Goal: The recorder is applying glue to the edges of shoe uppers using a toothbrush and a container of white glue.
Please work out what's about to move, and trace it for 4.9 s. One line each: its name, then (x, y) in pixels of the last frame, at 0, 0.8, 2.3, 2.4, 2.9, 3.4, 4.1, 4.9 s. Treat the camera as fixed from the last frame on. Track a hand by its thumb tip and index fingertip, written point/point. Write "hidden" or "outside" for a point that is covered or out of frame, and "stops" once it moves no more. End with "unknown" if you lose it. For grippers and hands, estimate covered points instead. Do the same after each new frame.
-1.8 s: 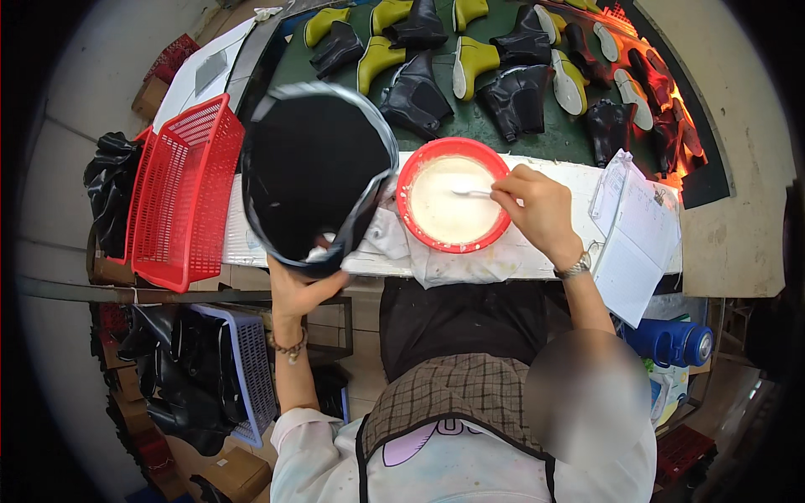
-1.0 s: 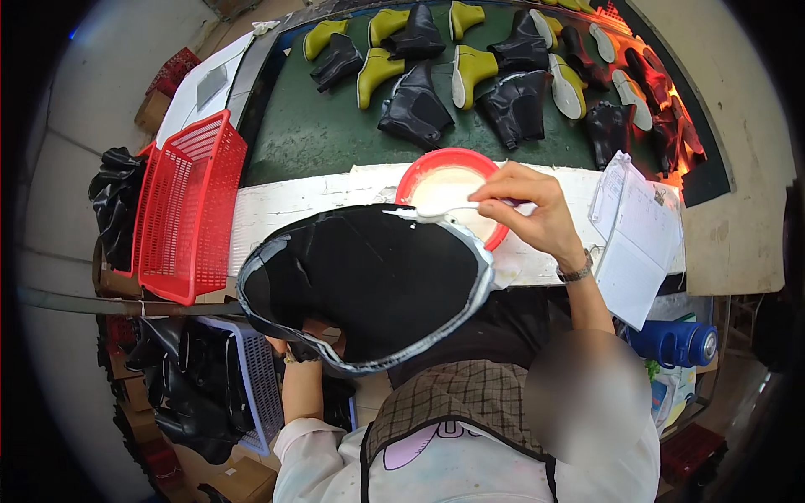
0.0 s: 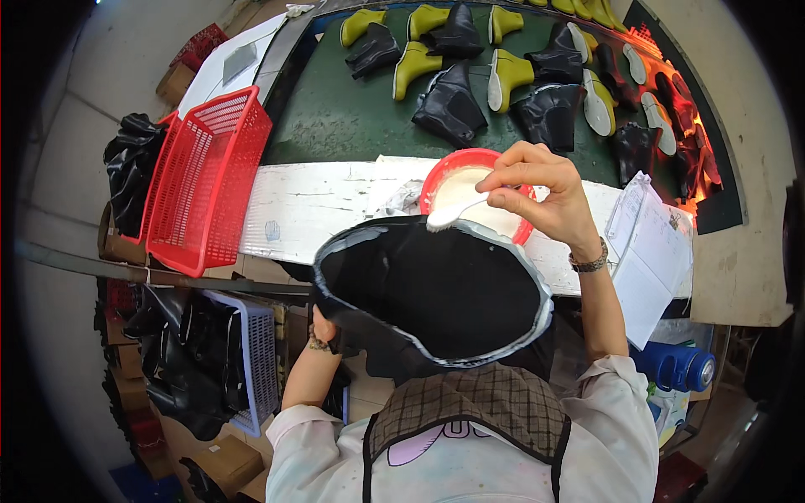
white toothbrush: (473, 205) (498, 189) (547, 189) (547, 188) (545, 182) (534, 171) (546, 164) (557, 194)
black boot upper: (430, 292) (370, 247) (351, 104) stops
empty red plastic basket: (208, 182) (208, 182) (208, 182) (208, 182) (190, 103) hidden (404, 457) (378, 375)
left hand: (324, 330)/(375, 264) (292, 316)/(307, 271) (174, 314)/(167, 306) (201, 262)/(187, 250) (139, 188)/(144, 188) unknown
right hand: (491, 200)/(486, 186) (511, 193)/(506, 188) (572, 189)/(560, 184) (569, 189)/(558, 186) (564, 183)/(557, 181) (551, 174)/(546, 176) (555, 170)/(552, 167) (571, 189)/(562, 193)

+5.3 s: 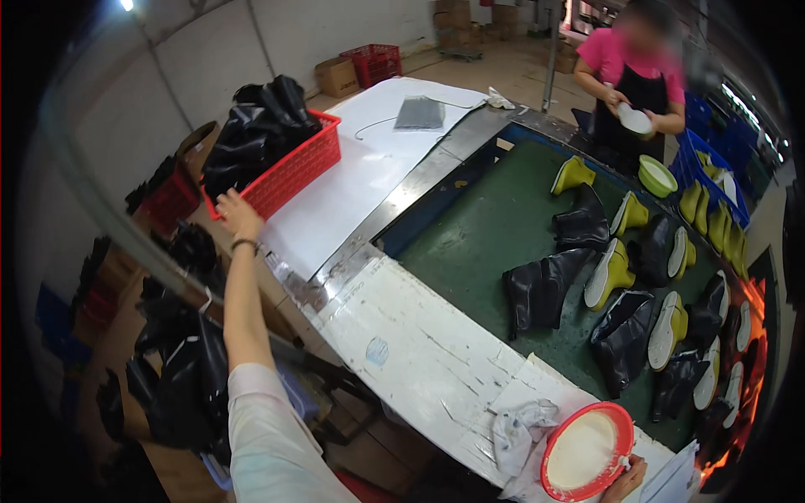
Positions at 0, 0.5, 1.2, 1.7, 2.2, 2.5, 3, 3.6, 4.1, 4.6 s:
white toothbrush: (626, 464) (619, 465) (622, 448) (621, 447) (612, 445) (608, 450) (616, 448) (618, 444) (610, 442) (614, 447)
red basket of black uppers: (270, 153) (270, 164) (282, 196) (276, 206) (279, 216) (273, 198) (314, 197) (340, 277) (380, 360) (380, 360)
black boot upper: hidden hidden hidden hidden hidden hidden hidden (281, 262) (290, 271) (336, 384)
left hand: (252, 216)/(232, 191) (246, 221)/(240, 205) (352, 220)/(349, 214) (304, 241)/(300, 229) (357, 176)/(352, 176) (268, 256)/(258, 239) (319, 234)/(306, 228) (392, 310)/(375, 302) (306, 296)/(268, 269) (364, 464)/(344, 431)
right hand: (636, 461)/(631, 458) (637, 461)/(623, 464) (637, 448)/(625, 448) (638, 448)/(627, 447) (633, 445)/(620, 447) (629, 449)/(614, 454) (633, 448)/(620, 449) (635, 444)/(619, 446) (630, 443)/(618, 446) (634, 448)/(618, 444)

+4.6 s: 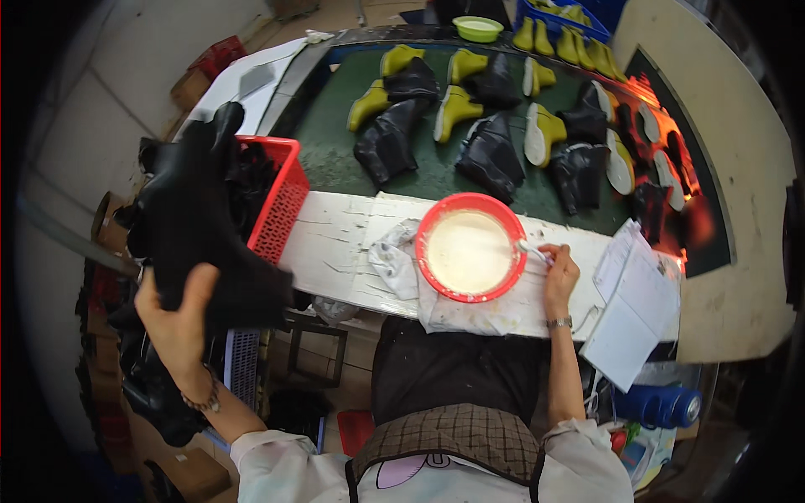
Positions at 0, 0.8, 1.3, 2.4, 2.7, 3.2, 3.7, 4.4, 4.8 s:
white toothbrush: (538, 254) (505, 257) (525, 243) (499, 256) (506, 243) (503, 244) (492, 211) (445, 286) (493, 233)
black boot upper: (208, 245) (345, 257) (356, 286) (352, 241) (355, 246) (367, 228) (410, 245) (390, 193) (370, 287)
left hand: (208, 261)/(194, 244) (370, 253)/(351, 203) (369, 271)/(366, 260) (369, 245)/(333, 197) (342, 303)/(338, 238) (345, 290)/(343, 231) (392, 309)/(373, 249) (375, 248)/(351, 198) (325, 307)/(328, 280)
right hand: (561, 246)/(543, 250) (518, 257)/(519, 254) (535, 256)/(536, 244) (507, 254)/(510, 249) (519, 246)/(521, 236) (508, 258)/(512, 245) (501, 227)/(505, 213) (463, 289)/(464, 274) (507, 241)/(510, 233)

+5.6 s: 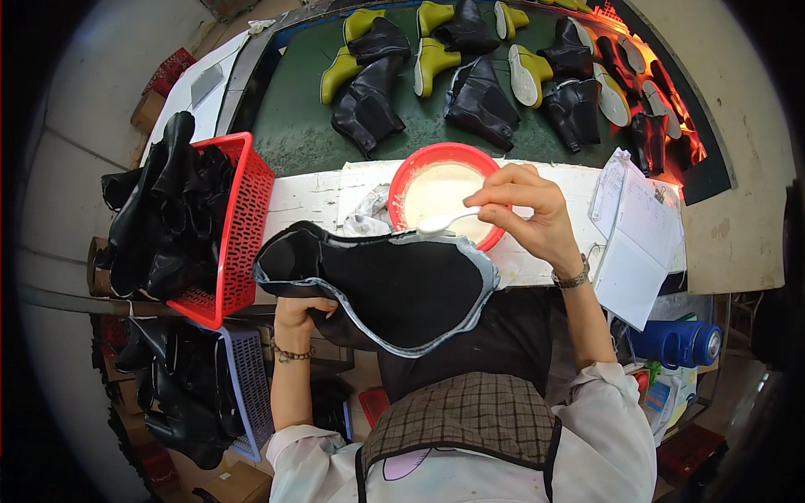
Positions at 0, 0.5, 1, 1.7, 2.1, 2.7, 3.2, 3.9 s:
white toothbrush: (463, 215) (492, 206) (460, 208) (446, 207) (412, 210) (450, 204) (510, 202) (508, 196)
black boot upper: (377, 287) (362, 259) (369, 263) (414, 285) (429, 296) (390, 276) (297, 111) (288, 126)
left hand: (328, 302)/(322, 260) (322, 299)/(331, 270) (327, 306)/(340, 273) (361, 317)/(383, 285) (371, 328)/(393, 295) (337, 320)/(353, 278) (297, 147)/(295, 147) (389, 151)/(395, 127)
right hand: (481, 216)/(476, 204) (501, 198)/(503, 195) (476, 207)/(474, 197) (468, 205)/(463, 192) (439, 204)/(434, 188) (465, 203)/(461, 190) (524, 186)/(522, 202) (522, 182)/(515, 178)

